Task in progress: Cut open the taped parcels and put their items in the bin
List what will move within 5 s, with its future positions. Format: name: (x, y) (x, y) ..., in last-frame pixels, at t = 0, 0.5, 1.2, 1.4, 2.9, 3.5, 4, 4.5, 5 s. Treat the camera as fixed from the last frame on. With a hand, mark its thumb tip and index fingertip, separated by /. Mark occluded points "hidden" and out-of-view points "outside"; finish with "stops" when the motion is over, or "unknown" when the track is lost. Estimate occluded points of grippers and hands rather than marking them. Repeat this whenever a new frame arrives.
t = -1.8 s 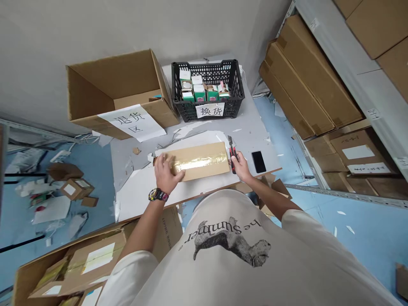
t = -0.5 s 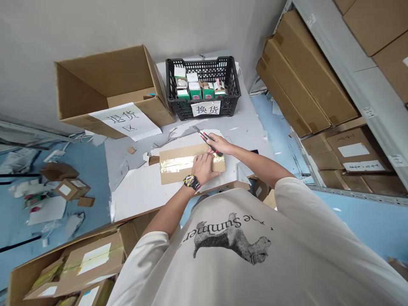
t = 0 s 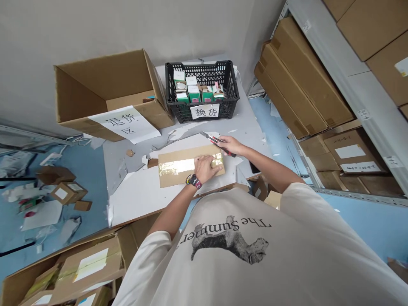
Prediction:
red and black utility knife: (215, 142) (234, 158) (234, 167) (240, 163) (235, 163) (244, 155) (195, 157) (153, 182) (163, 182)
left hand: (220, 166)/(216, 163) (217, 166)/(215, 162) (215, 165)/(213, 163) (215, 165)/(214, 159) (208, 157)/(208, 146) (211, 160)/(209, 150) (197, 166)/(198, 157) (150, 177)/(157, 177) (161, 180)/(169, 181)
right hand: (213, 145)/(216, 146) (234, 162)/(235, 163) (234, 170)/(232, 171) (241, 168)/(236, 166) (235, 167)/(232, 158) (244, 161)/(243, 153) (193, 160)/(194, 162) (179, 178)/(175, 170) (178, 177)/(180, 167)

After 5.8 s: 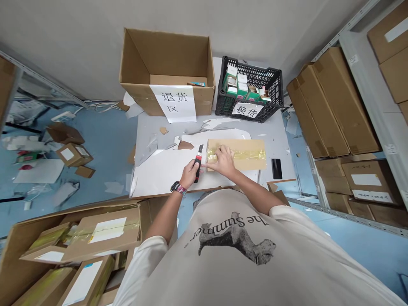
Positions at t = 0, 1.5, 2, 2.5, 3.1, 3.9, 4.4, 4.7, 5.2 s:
small taped cardboard parcel: (235, 156) (235, 154) (236, 154) (236, 154) (235, 156) (232, 154) (231, 163) (232, 153) (233, 157)
red and black utility knife: (198, 162) (184, 155) (198, 161) (198, 157) (190, 151) (201, 161) (201, 153) (201, 154) (196, 162)
left hand: (200, 162)/(200, 166) (186, 159)/(184, 151) (196, 165)/(199, 157) (196, 161)/(199, 153) (192, 157)/(190, 151) (207, 149)/(205, 156) (208, 153)/(204, 158) (212, 159)/(205, 151) (204, 161)/(200, 165)
right hand: (205, 163)/(214, 155) (217, 154)/(214, 141) (216, 151)/(213, 141) (216, 151)/(213, 141) (215, 156)/(213, 145) (262, 149)/(253, 148) (254, 161)/(249, 160) (256, 162)/(253, 147) (264, 159)/(258, 162)

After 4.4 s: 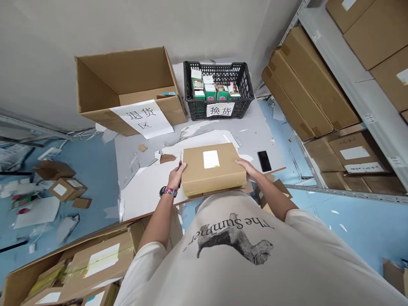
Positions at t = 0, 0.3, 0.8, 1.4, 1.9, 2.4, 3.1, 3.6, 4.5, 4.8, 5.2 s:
small taped cardboard parcel: (212, 168) (211, 158) (214, 161) (215, 158) (215, 157) (216, 157) (217, 157) (216, 157) (214, 159) stops
red and black utility knife: (180, 164) (180, 165) (178, 175) (195, 153) (209, 150) (199, 158) (197, 159) (202, 159) (252, 151) stops
left hand: (186, 163)/(186, 168) (191, 168)/(185, 161) (185, 172)/(183, 175) (198, 155)/(198, 149) (195, 172)/(189, 152) (193, 168)/(190, 153) (193, 169)/(190, 154) (193, 170)/(190, 155) (191, 170)/(187, 155) (189, 170)/(186, 156) (188, 170)/(184, 156)
right hand: (235, 161)/(232, 160) (237, 162)/(232, 146) (245, 156)/(241, 160) (207, 162)/(205, 150) (216, 156)/(205, 147) (202, 158)/(199, 158) (203, 159)/(199, 159) (208, 158)/(204, 159) (259, 151)/(253, 151) (259, 151)/(255, 151) (262, 150)/(255, 150)

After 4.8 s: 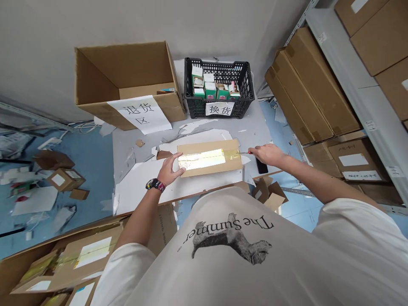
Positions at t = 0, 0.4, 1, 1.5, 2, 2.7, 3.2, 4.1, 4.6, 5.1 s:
red and black utility knife: (250, 153) (251, 153) (237, 139) (234, 138) (234, 139) (250, 154) (247, 154) (245, 153) stops
left hand: (184, 168)/(182, 153) (183, 168)/(180, 154) (227, 163)/(227, 150) (230, 160)/(227, 154) (233, 159)/(224, 156) (229, 160)/(224, 155) (230, 161)/(225, 157) (227, 159)/(225, 157) (234, 157)/(227, 158) (232, 158)/(226, 159)
right hand: (255, 153)/(251, 153) (258, 152)/(252, 152) (233, 150)/(234, 139) (231, 149)/(232, 140) (231, 147)/(233, 141) (249, 155)/(252, 160) (247, 155)/(250, 160) (247, 155)/(244, 157) stops

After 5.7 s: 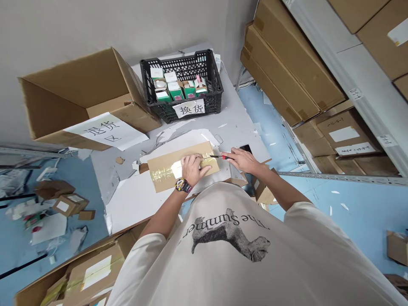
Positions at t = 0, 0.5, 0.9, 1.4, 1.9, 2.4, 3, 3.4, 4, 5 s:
small taped cardboard parcel: (183, 166) (182, 164) (182, 166) (182, 164) (183, 164) (181, 170) (188, 165) (194, 164) stops
red and black utility knife: (225, 156) (221, 154) (216, 153) (224, 156) (228, 143) (200, 150) (149, 173) (157, 177) (155, 179) (156, 190)
left hand: (209, 165)/(204, 161) (198, 159)/(201, 148) (202, 160)/(203, 143) (197, 156)/(200, 143) (200, 156)/(201, 144) (201, 162)/(200, 155) (149, 179)/(154, 178) (157, 182)/(163, 180) (154, 186)/(161, 182) (154, 196)/(156, 198)
right hand: (227, 159)/(220, 153) (218, 157)/(217, 148) (211, 160)/(213, 153) (226, 160)/(226, 155) (228, 146)/(229, 143) (194, 150)/(199, 150) (175, 180)/(171, 168) (180, 177)/(177, 168) (168, 173)/(174, 172) (170, 169)/(171, 166)

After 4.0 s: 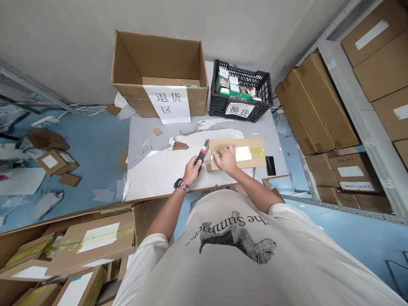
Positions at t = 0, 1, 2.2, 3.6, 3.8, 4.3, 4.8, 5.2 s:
red and black utility knife: (202, 154) (202, 164) (198, 165) (201, 154) (195, 155) (191, 158) hidden hidden
left hand: (204, 159)/(202, 159) (201, 167)/(198, 171) (197, 169)/(199, 160) (202, 162)/(200, 154) (197, 162)/(195, 156) (192, 164)/(188, 160) (204, 150)/(210, 146) (226, 152)/(220, 150)
right hand: (213, 153)/(215, 155) (218, 150)/(215, 149) (217, 151)/(215, 140) (218, 151)/(215, 142) (226, 151)/(220, 145) (244, 157)/(239, 148) (249, 147)/(243, 137) (242, 154)/(237, 137)

